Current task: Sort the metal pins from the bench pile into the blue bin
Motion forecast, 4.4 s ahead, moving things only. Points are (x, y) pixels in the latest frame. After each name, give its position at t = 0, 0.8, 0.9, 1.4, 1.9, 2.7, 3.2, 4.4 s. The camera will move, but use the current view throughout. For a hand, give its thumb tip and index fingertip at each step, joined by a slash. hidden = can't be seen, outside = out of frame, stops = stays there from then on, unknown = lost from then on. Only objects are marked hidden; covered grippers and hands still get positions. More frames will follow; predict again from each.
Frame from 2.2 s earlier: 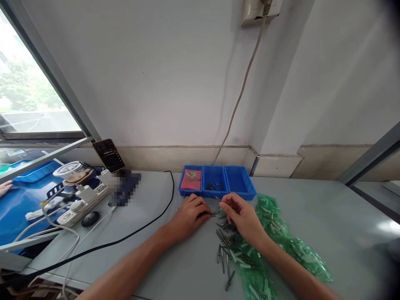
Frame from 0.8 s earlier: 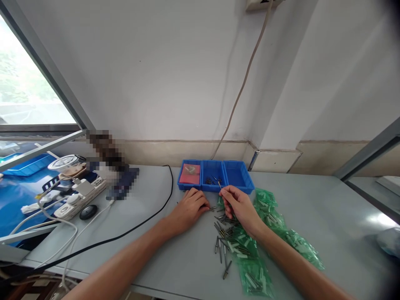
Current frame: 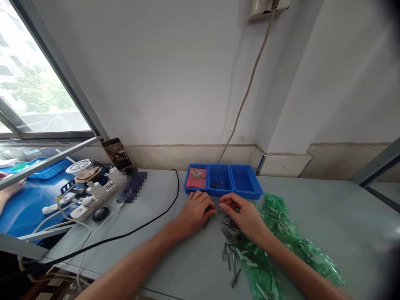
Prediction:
left hand: (217, 211)/(212, 211) (217, 210)/(212, 210) (216, 209)/(211, 209) (212, 205)/(212, 206) (210, 203)/(210, 204) (208, 201)/(207, 204) stops
right hand: (221, 203)/(221, 203) (223, 210)/(222, 215) (225, 208)/(225, 214) (227, 202)/(229, 206) (232, 197)/(232, 198) (234, 194)/(239, 199) (238, 191)/(239, 205) (236, 192)/(234, 197)

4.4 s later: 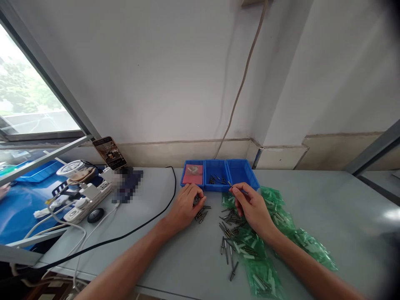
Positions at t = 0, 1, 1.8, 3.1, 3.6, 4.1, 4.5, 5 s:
metal pin: (231, 187) (228, 189) (227, 188) (224, 192) (225, 190) (224, 191) (229, 184) (227, 190)
right hand: (233, 187)/(231, 192) (229, 190)/(232, 194) (229, 189)/(228, 197) (226, 193)/(230, 199) (227, 189)/(227, 201) (226, 192)/(231, 196) (232, 187)/(231, 194) (230, 191)/(230, 198)

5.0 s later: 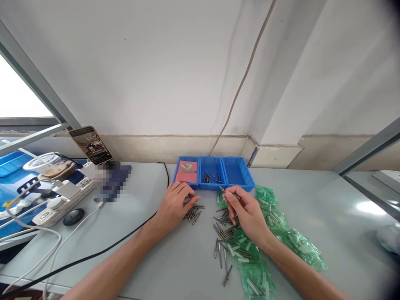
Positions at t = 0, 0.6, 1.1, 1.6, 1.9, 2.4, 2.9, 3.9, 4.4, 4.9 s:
bunch of metal pins: (193, 213) (193, 213) (193, 213) (193, 213) (193, 213) (193, 213) (193, 213) (196, 212) (195, 205) (196, 206)
metal pin: (223, 190) (219, 194) (223, 189) (222, 190) (221, 188) (219, 186) (206, 205) hidden hidden hidden
left hand: (198, 196)/(192, 199) (197, 195)/(191, 199) (197, 196)/(192, 198) (195, 195)/(191, 198) (196, 197)/(192, 198) (200, 201)/(197, 201) (203, 206)/(202, 206) (208, 225)/(208, 203) (204, 212)/(203, 202) (203, 211)/(203, 208)
right hand: (226, 192)/(225, 198) (223, 196)/(224, 200) (224, 193)/(226, 197) (225, 191)/(226, 201) (224, 192)/(225, 201) (221, 187)/(222, 197) (211, 206)/(208, 209) (225, 192)/(228, 205) (224, 192)/(225, 200) (225, 190)/(224, 201)

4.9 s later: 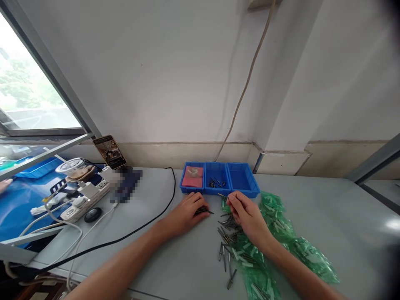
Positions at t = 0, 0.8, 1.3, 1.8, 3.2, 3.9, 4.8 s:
metal pin: (223, 196) (224, 204) (229, 190) (229, 190) (228, 190) (228, 192) (216, 208)
right hand: (228, 194)/(229, 205) (228, 206)/(227, 210) (232, 192)/(233, 202) (232, 189)/(231, 195) (232, 192)/(234, 198) (232, 191)/(238, 203) (222, 207)/(222, 211)

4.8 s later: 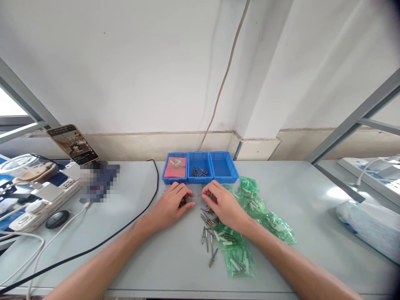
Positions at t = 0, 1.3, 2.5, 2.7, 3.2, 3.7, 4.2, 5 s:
metal pin: hidden (208, 178) (207, 184) (196, 199) hidden hidden hidden hidden
metal pin: hidden hidden hidden hidden (205, 184) (213, 178) (213, 178) (194, 202)
right hand: (205, 194)/(204, 198) (211, 182)/(212, 189) (205, 187)/(203, 185) (202, 199)/(198, 199) (209, 185)/(210, 190) (215, 177)/(216, 189) (214, 177)/(217, 189) (198, 204)/(199, 207)

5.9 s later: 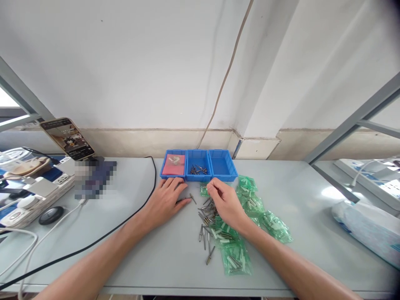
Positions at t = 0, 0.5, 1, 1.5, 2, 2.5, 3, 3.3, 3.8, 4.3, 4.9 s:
left hand: (189, 199)/(188, 188) (189, 200)/(192, 194) (195, 210)/(202, 201) (193, 207)/(193, 194) (191, 203)/(189, 198) (190, 202)/(189, 193) (191, 202)/(188, 194) (192, 202)/(189, 194) (184, 213)/(187, 193) (192, 202)/(193, 203) (187, 200)/(188, 194)
right hand: (209, 184)/(213, 196) (209, 185)/(212, 195) (210, 188)/(215, 195) (209, 189)/(215, 196) (209, 193)/(214, 198) (211, 187)/(215, 192) (212, 186)/(213, 191) (212, 186)/(213, 190) (213, 185)/(215, 189) (213, 184)/(217, 188) (211, 180)/(208, 181)

